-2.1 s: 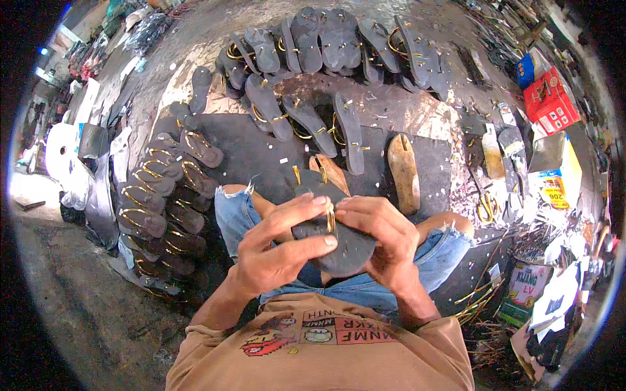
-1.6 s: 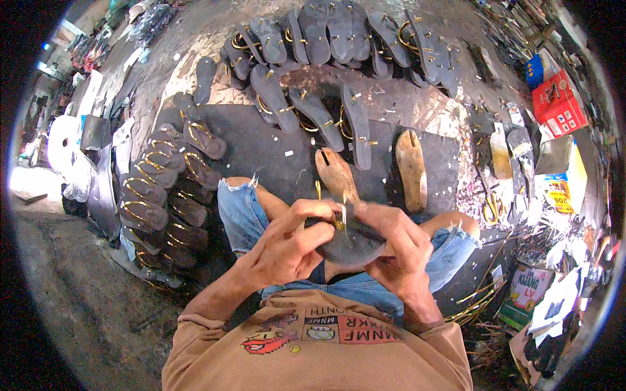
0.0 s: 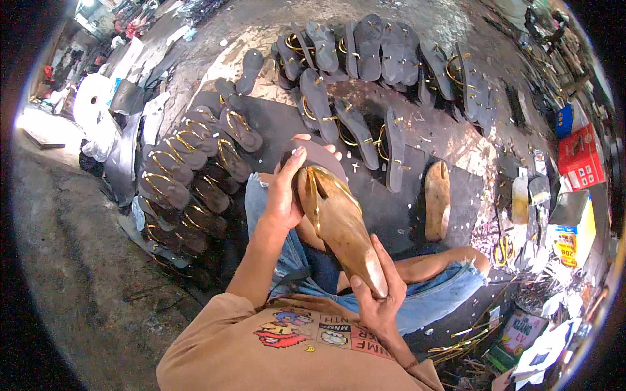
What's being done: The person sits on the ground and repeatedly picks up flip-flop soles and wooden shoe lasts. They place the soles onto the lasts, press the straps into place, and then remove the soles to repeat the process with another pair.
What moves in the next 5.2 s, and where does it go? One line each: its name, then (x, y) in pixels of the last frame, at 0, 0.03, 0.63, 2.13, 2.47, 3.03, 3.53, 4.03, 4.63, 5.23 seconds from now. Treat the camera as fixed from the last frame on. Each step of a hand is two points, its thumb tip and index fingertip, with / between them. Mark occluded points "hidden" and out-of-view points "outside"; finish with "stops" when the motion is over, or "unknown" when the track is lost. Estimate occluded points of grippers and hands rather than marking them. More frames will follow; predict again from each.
brown flip-flop with gold straps: (321, 186) (324, 187) (338, 204) (371, 223) (365, 190) (304, 173) (360, 225) (146, 224) (155, 228) (155, 228)
brown flip-flop with gold straps: (319, 106) (319, 106) (319, 106) (319, 106) (319, 106) (319, 106) (319, 106) (325, 93) (377, 231) (398, 238)
wooden shoe last: (342, 229) (343, 228) (337, 215) (394, 239) (381, 208) (372, 218) (381, 187) stops
left hand: (300, 151)/(308, 136) (301, 151)/(310, 137) (324, 210)/(340, 206) (332, 258)/(333, 267) (348, 235)/(367, 234) (281, 177)/(319, 178) (329, 267)/(331, 247) (153, 238)/(156, 238) (351, 234)/(369, 224) (379, 251)/(389, 231)
right hand: (355, 279)/(375, 244) (355, 278)/(375, 243) (345, 256)/(361, 226) (391, 298)/(386, 253) (356, 286)/(397, 217) (372, 251)/(395, 208) (378, 199)/(379, 188) (333, 134)/(343, 121) (385, 246)/(397, 210) (397, 258)/(408, 237)

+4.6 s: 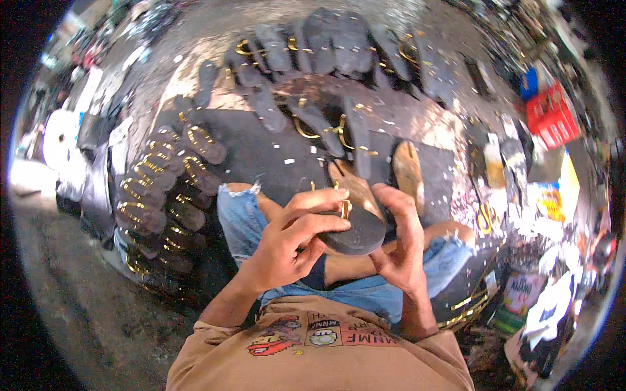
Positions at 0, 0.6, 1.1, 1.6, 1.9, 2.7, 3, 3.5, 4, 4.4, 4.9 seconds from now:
brown flip-flop with gold straps: (350, 227) (376, 230) (368, 232) (364, 248) (260, 187) (264, 178) (293, 196) (316, 223) (348, 261) (339, 192) (339, 215)
wooden shoe last: (352, 186) (352, 186) (352, 186) (352, 186) (352, 186) (320, 228) (309, 211) (300, 241) (322, 285) (335, 211) (373, 229)
left hand: (326, 234)/(341, 221) (356, 246)/(361, 226) (357, 260)/(354, 237) (341, 258)/(350, 243) (232, 161)/(249, 130) (244, 157)/(236, 133) (274, 163)/(275, 141) (281, 232)/(304, 230) (295, 319)/(333, 276) (339, 224)/(331, 197) (316, 253)/(329, 259)
right hand: (363, 239)/(369, 202) (376, 249)/(383, 228) (378, 255)/(376, 229) (364, 262)/(366, 236) (408, 192)/(436, 174) (347, 263)/(352, 227) (333, 258)/(344, 220) (351, 248)/(337, 245) (334, 283)/(327, 291) (339, 264)/(368, 223) (384, 297)/(367, 238)

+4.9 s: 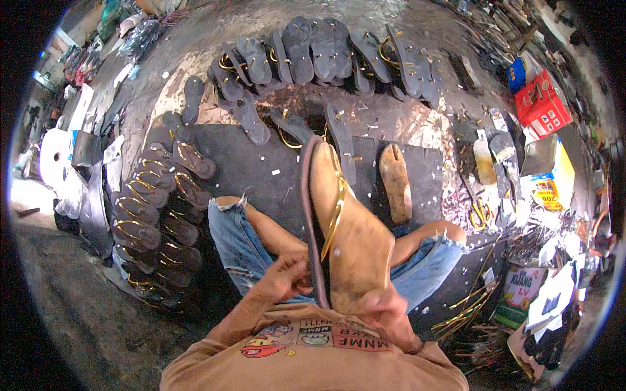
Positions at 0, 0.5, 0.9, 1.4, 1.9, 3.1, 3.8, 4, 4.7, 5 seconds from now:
brown flip-flop with gold straps: (316, 223) (302, 192) (249, 204) (313, 224) (177, 169) (182, 167) stops
brown flip-flop with gold straps: (291, 125) (291, 125) (291, 125) (291, 125) (303, 131) (324, 250) (259, 194) (256, 182) (251, 179) (285, 206)
wooden shoe last: (352, 235) (314, 207) (318, 212) (321, 199) stops
wooden shoe last: (396, 183) (396, 183) (396, 183) (396, 183) (396, 183) (396, 183) (394, 176) (382, 197) (316, 233) (301, 212)
left hand: (302, 261)/(316, 266) (285, 217)/(318, 211) (234, 212)/(270, 206) (294, 268)/(297, 251) (188, 174)/(188, 175) (319, 265)/(324, 246) (229, 168)/(250, 137) (222, 152)/(225, 129) (233, 148)/(235, 131) (258, 169)/(273, 145)
right hand: (363, 302)/(350, 243) (312, 271)/(348, 207) (326, 235)/(330, 200) (334, 203)/(330, 194) (329, 157)/(334, 150) (340, 267)/(337, 228) (390, 199)/(411, 177) (386, 223)/(399, 193) (342, 285)/(340, 242) (323, 264)/(331, 224)

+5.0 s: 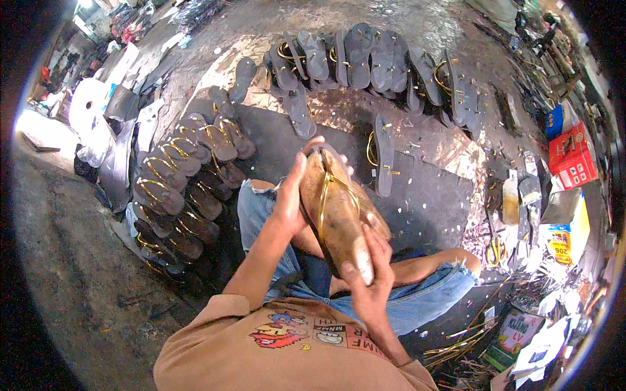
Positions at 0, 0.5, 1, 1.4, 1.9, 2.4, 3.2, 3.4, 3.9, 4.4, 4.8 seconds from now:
brown flip-flop with gold straps: (331, 200) (318, 222) (342, 254) (357, 228) (339, 236) (354, 188) (307, 184) (339, 231) (149, 194) (150, 219) (150, 219)
brown flip-flop with gold straps: (382, 154) (382, 154) (382, 154) (382, 154) (382, 154) (382, 154) (382, 154) (382, 154) (382, 154) (323, 200) (358, 245)
wooden shoe last: (335, 210) (315, 231) (318, 269) (344, 240) (368, 247) (359, 199) (429, 199) stops
left hand: (306, 160)/(321, 140) (300, 225)/(324, 229) (282, 285)/(329, 269) (344, 266)/(334, 228) (323, 258)/(318, 272) (330, 230)/(342, 226) (292, 224)/(279, 193) (308, 255)/(306, 223) (158, 221)/(158, 217) (285, 220)/(266, 176) (351, 264)/(360, 244)
right hand: (347, 265)/(364, 228) (349, 264)/(347, 241) (357, 297)/(338, 304) (347, 277)/(362, 256) (372, 305)/(352, 270) (332, 267)/(378, 205) (415, 207)/(436, 187) (380, 222)/(380, 212) (388, 187)/(406, 176) (362, 239)/(360, 226) (385, 257)/(388, 236)

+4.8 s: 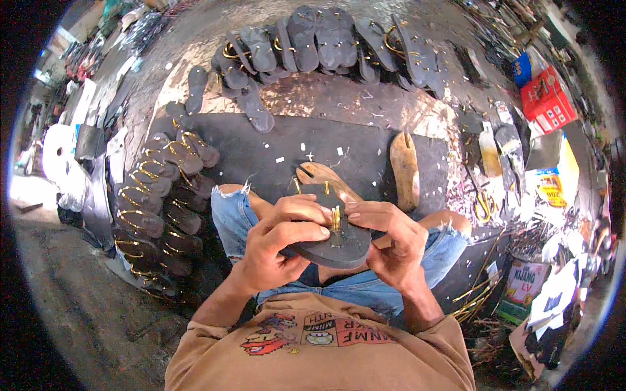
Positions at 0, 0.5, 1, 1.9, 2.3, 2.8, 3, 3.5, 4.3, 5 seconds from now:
brown flip-flop with gold straps: (331, 230) (327, 231) (354, 168) (384, 142) (380, 159) stops
brown flip-flop with gold straps: (304, 38) (304, 38) (304, 38) (304, 38) (304, 38) (304, 38) (304, 38) (304, 38) (295, 97) (296, 156)
stack of dark flip-flops: (336, 39) (336, 39) (336, 39) (336, 39) (336, 39) (336, 39) (336, 39) (329, 41) (327, 84) (330, 103)
grey-soled flip-flop with gold straps: (259, 49) (259, 49) (259, 49) (259, 49) (259, 49) (259, 49) (259, 49) (253, 55) (260, 111) (261, 117)
left hand: (325, 251)/(326, 230) (334, 262)/(319, 240) (265, 122)/(241, 127) (276, 120)/(253, 123) (313, 67)/(328, 43) (290, 84)/(300, 48) (283, 67)/(301, 45) (277, 80)/(296, 54) (289, 147)/(289, 122) (286, 163)/(282, 147)
right hand: (361, 237)/(356, 215) (360, 246)/(357, 232) (364, 188)/(370, 167) (366, 190)/(374, 174) (364, 191)/(371, 175) (365, 88)/(360, 58) (353, 68)/(334, 47) (353, 68)/(332, 49) (309, 116)/(319, 101) (302, 188)/(306, 174)

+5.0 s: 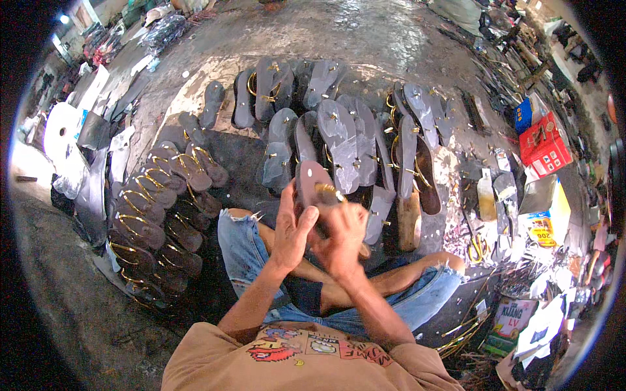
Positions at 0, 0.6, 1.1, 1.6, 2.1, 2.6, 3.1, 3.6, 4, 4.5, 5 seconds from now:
wooden shoe last: (336, 224) (336, 224) (336, 224) (333, 224) (349, 243) (310, 249) (309, 233) (307, 288) (356, 309) (347, 240) (347, 258)
brown flip-flop with gold straps: (319, 195) (366, 269) (369, 271) (263, 220) (238, 205) (277, 203) (306, 223) (323, 279) (367, 288) (334, 231) (328, 244)
left hand: (305, 199)/(301, 182) (346, 292)/(344, 242) (342, 283)/(347, 272) (227, 179)/(240, 155) (194, 178)/(191, 162) (252, 183)/(253, 160) (278, 220)/(303, 208) (281, 286)/(313, 289) (320, 346)/(341, 285) (315, 255)/(314, 246) (310, 278)/(323, 284)
right hand: (316, 224)/(323, 212) (370, 285)/(373, 262) (366, 279)/(367, 257) (347, 252)/(358, 223) (371, 264)/(366, 247) (334, 289)/(346, 255) (320, 279)/(334, 249) (348, 303)/(339, 318) (347, 299)/(338, 299) (331, 313)/(362, 242) (347, 330)/(353, 263)

